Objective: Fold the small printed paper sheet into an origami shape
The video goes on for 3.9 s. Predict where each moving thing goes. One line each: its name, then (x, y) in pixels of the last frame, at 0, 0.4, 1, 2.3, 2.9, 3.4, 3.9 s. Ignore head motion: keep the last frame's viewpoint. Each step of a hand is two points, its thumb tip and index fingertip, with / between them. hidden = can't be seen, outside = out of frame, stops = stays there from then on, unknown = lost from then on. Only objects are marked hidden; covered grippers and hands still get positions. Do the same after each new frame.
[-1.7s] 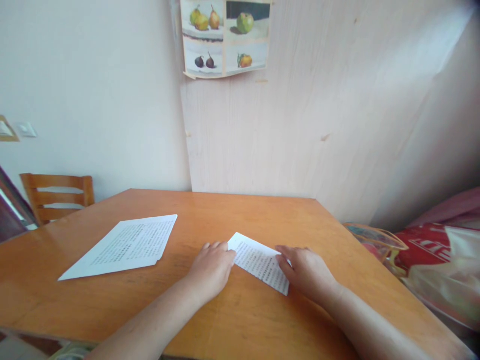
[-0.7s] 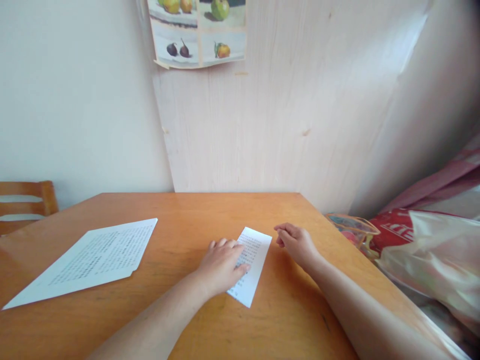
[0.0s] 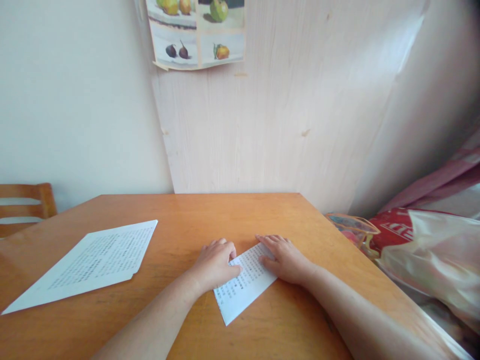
small printed paper sheet: (246, 278) (246, 282) (245, 284) (245, 287) (241, 281) (237, 277) (234, 274)
left hand: (238, 268)/(234, 261) (233, 269)/(235, 261) (237, 261)/(237, 266) (239, 261)/(236, 270) (235, 257)/(233, 265) (233, 254)/(232, 264) (229, 251)/(228, 261)
right hand: (264, 259)/(256, 238) (264, 258)/(256, 242) (261, 258)/(256, 263) (251, 260)/(248, 264) (260, 253)/(257, 257) (265, 248)/(263, 252) (272, 243)/(269, 247)

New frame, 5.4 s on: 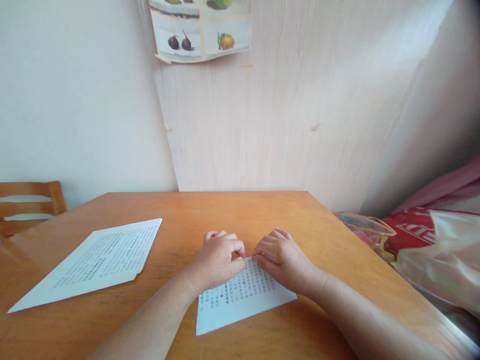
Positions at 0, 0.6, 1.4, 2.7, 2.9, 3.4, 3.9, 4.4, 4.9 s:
small printed paper sheet: (243, 292) (250, 281) (257, 270) (255, 285) (255, 291) (253, 286) (244, 275) (247, 279) (246, 282)
left hand: (238, 259)/(241, 263) (232, 255)/(233, 260) (223, 252)/(225, 257) (238, 256)/(238, 263) (241, 259)/(242, 264) (238, 257)/(238, 262) (230, 251)/(230, 257) (234, 251)/(234, 257) (238, 256)/(242, 259)
right hand: (258, 257)/(256, 262) (264, 247)/(264, 252) (272, 240)/(270, 245) (268, 251)/(259, 248) (259, 261)/(252, 260) (269, 254)/(264, 258) (282, 236)/(279, 240) (264, 248)/(264, 253) (260, 251)/(261, 257)

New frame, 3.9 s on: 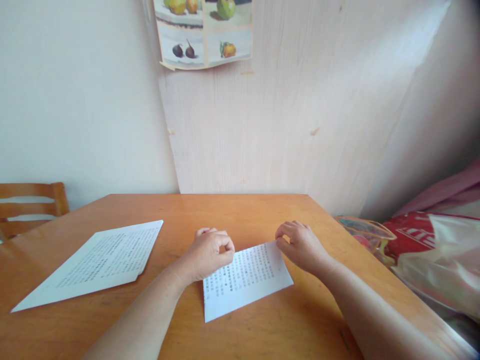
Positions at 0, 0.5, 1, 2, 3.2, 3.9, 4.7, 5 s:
small printed paper sheet: (244, 277) (247, 281) (245, 284) (250, 266) (247, 242) (251, 261) (255, 274) (257, 276)
left hand: (230, 253)/(230, 259) (234, 253)/(234, 259) (238, 257)/(242, 261) (241, 246)/(238, 255) (234, 230)/(234, 235) (266, 274)/(249, 226) (234, 262)/(239, 223) (228, 278)/(255, 258)
right hand: (282, 238)/(279, 242) (264, 250)/(264, 255) (260, 253)/(261, 259) (269, 238)/(267, 234) (265, 235)/(265, 240) (258, 242)/(254, 249) (269, 243)/(272, 253) (274, 248)/(271, 247)

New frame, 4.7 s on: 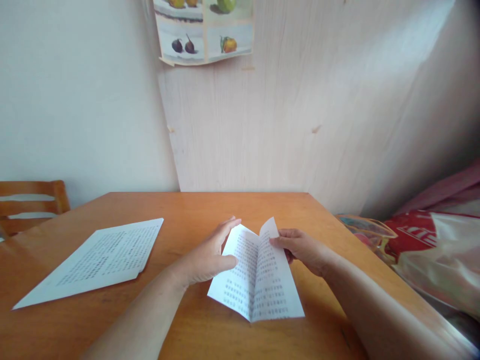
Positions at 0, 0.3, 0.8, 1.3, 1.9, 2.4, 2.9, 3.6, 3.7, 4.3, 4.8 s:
small printed paper sheet: (256, 272) (258, 274) (261, 276) (258, 277) (255, 278) (255, 278) (254, 279) (255, 258) (260, 248) (252, 232) (251, 239)
left hand: (235, 260)/(240, 221) (229, 276)/(256, 256) (232, 282)/(255, 273) (244, 279)/(257, 268) (238, 269)/(257, 261) (240, 270)/(257, 262) (242, 271)/(257, 262) (250, 256)/(256, 251) (241, 245)/(251, 242) (233, 235)/(236, 235) (228, 242)/(231, 237)
right hand: (270, 241)/(273, 251) (275, 246)/(272, 245) (285, 252)/(277, 224) (280, 248)/(275, 229) (277, 323)/(252, 258) (287, 313)/(250, 272) (291, 310)/(254, 277) (279, 284)/(268, 285) (275, 268)/(271, 273) (272, 256)/(263, 237) (279, 245)/(271, 237)

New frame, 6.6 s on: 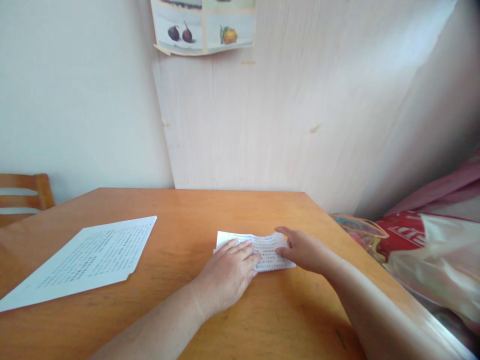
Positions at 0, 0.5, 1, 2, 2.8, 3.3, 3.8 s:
small printed paper sheet: (257, 252) (257, 260) (256, 263) (255, 263) (256, 266) (258, 261) (254, 239)
left hand: (255, 272)/(262, 257) (256, 283)/(263, 268) (257, 284)/(265, 273) (261, 290)/(266, 276) (260, 291)/(266, 279) (264, 278)/(264, 259) (233, 229)/(220, 218)
right hand: (282, 250)/(276, 230) (284, 258)/(276, 247) (283, 259)/(277, 247) (282, 257)/(279, 249) (279, 253)/(279, 248) (275, 242)/(274, 233) (284, 226)/(284, 221)

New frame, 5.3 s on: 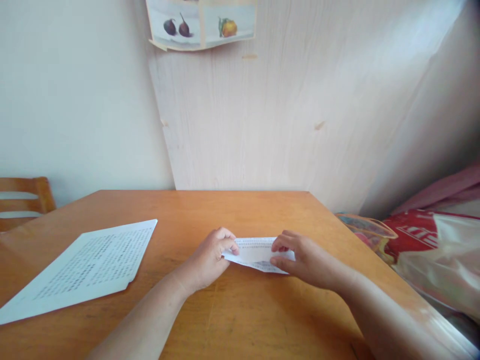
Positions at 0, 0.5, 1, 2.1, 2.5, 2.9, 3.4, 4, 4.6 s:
left hand: (229, 257)/(239, 259) (236, 282)/(240, 241) (234, 273)/(240, 240) (233, 274)/(238, 246) (233, 275)/(240, 246) (234, 275)/(240, 250) (231, 279)/(239, 251) (220, 268)/(237, 254) (250, 275)/(262, 265)
right hand: (276, 261)/(274, 256) (271, 272)/(258, 261) (269, 262)/(261, 249) (276, 266)/(260, 258) (276, 266)/(261, 258) (275, 268)/(264, 264) (276, 275)/(265, 269) stops

